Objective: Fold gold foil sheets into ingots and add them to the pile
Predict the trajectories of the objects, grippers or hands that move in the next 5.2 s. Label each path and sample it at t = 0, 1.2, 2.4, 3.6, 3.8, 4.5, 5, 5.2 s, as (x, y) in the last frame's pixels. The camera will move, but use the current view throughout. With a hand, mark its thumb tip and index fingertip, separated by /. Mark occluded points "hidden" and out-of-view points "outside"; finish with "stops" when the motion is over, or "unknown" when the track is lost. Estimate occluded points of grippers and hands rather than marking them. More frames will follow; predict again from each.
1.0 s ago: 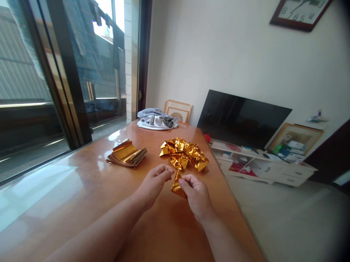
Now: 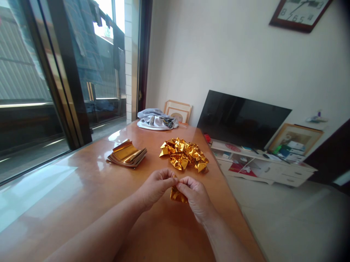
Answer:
folded gold foil sheet: (177, 194) (176, 186) (176, 189) (178, 192) (178, 188) (176, 184) (180, 182) (182, 182)
left hand: (179, 181)/(175, 183) (177, 181)/(175, 181) (177, 176)/(176, 184) (181, 186)/(179, 186) (182, 184)/(179, 191) (181, 178)/(177, 183) (182, 180)/(181, 182) (184, 182)/(183, 184)
right hand: (177, 182)/(178, 187) (177, 183)/(178, 188) (179, 183)/(178, 187) (183, 187)/(184, 193) (185, 183)/(186, 187) (192, 176)/(191, 179) (188, 180)/(185, 181) (188, 179)/(185, 181)

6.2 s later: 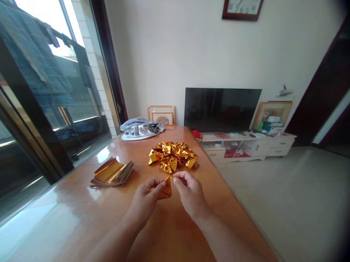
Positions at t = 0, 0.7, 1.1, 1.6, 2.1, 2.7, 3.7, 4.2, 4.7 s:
folded gold foil sheet: (166, 188) (166, 189) (167, 190) (167, 187) (167, 187) (166, 187) (165, 189) (165, 192) (163, 198)
right hand: (175, 179)/(174, 178) (170, 185)/(170, 186) (171, 188)/(171, 193) (173, 187)/(171, 192) (171, 187)/(170, 192) (172, 189)/(169, 191) (170, 190)/(167, 193) (172, 190)/(168, 191) (165, 190)/(165, 192)

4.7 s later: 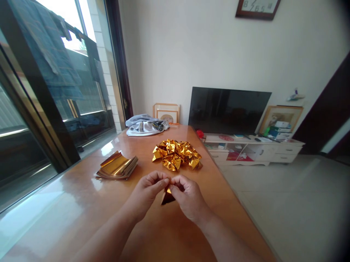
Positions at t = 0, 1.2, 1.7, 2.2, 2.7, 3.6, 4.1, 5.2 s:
folded gold foil sheet: (168, 194) (173, 178) (174, 178) (169, 181) (166, 185) (168, 182) (167, 184) (165, 181)
left hand: (169, 180)/(169, 182) (161, 172)/(167, 174) (170, 180)/(171, 180) (167, 180)/(168, 184) (168, 181)/(165, 186) (168, 181)/(168, 180) (169, 181)/(166, 179) (160, 176)/(157, 177)
right hand: (170, 186)/(169, 189) (182, 172)/(182, 176) (183, 173)/(182, 176) (179, 180)/(173, 171) (175, 183)/(170, 182) (175, 181)/(177, 177) (174, 182)/(173, 184) (174, 185)/(173, 183)

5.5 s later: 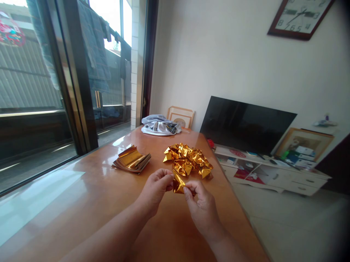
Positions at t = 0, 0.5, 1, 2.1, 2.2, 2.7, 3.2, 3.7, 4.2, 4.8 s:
folded gold foil sheet: (179, 183) (178, 184) (176, 183) (177, 181) (177, 181) (180, 182) (183, 180) (185, 183) (186, 185) (184, 182)
left hand: (176, 176)/(174, 178) (175, 175)/(171, 176) (173, 175)/(172, 176) (173, 173)/(169, 175) (173, 173)/(169, 175) (175, 174)/(172, 175) (176, 175)/(174, 174) (179, 177)/(176, 178) (182, 188)/(181, 187) (178, 180)/(180, 177)
right hand: (187, 191)/(185, 189) (186, 189)/(186, 185) (185, 188)/(183, 190) (197, 183)/(193, 185) (197, 183)/(194, 184) (193, 183)/(192, 186) (193, 185)/(194, 186) (193, 188)/(195, 185) (194, 189)/(194, 186) (192, 187)/(192, 185)

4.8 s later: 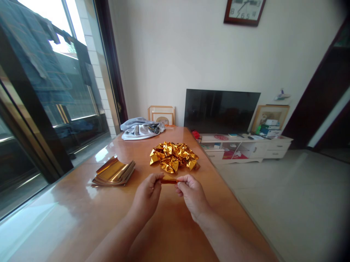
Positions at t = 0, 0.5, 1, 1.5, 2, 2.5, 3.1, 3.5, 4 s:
right hand: (178, 183)/(178, 181) (179, 181)/(179, 178) (177, 181)/(175, 177) (176, 183)/(173, 179) (176, 184)/(173, 180) (177, 184)/(173, 179) (175, 185)/(171, 184) (175, 185)/(171, 184) (175, 184)/(175, 184)

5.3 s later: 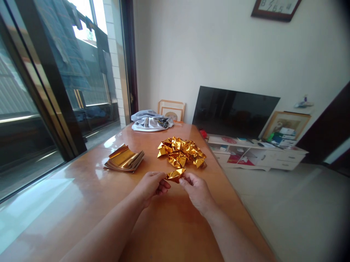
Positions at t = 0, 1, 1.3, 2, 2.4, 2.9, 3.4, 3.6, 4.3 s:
folded gold foil sheet: (176, 175) (174, 180) (174, 179) (176, 177) (177, 178) (176, 179) (177, 179) (175, 177) (169, 187)
right hand: (181, 179)/(177, 175) (178, 180)/(179, 185) (178, 181)/(179, 186) (188, 173)/(187, 178) (185, 180)/(185, 185) (184, 182)/(183, 187) (184, 180)/(183, 187) (182, 181)/(182, 179) (175, 193)/(172, 188)

